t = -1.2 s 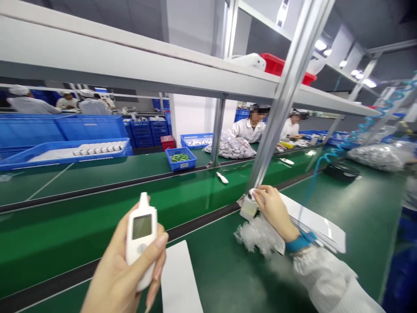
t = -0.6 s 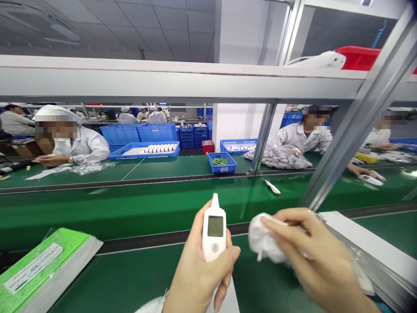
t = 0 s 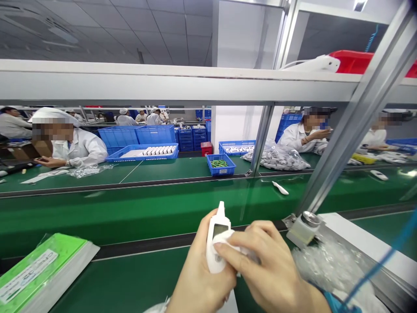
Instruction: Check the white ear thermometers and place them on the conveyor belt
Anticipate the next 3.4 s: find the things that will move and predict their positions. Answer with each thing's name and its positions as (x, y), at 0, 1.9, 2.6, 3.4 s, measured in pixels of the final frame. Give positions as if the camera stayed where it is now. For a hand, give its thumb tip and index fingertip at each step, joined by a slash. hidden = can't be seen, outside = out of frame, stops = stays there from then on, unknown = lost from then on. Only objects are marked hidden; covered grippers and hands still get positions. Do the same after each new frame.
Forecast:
white ear thermometer: (219, 237) (228, 244) (218, 248) (200, 222)
white wiping cloth: (231, 243) (346, 239) hidden hidden
left hand: (248, 256)/(224, 208) (257, 265)/(233, 217) (251, 269)/(221, 216) (225, 236)/(210, 204)

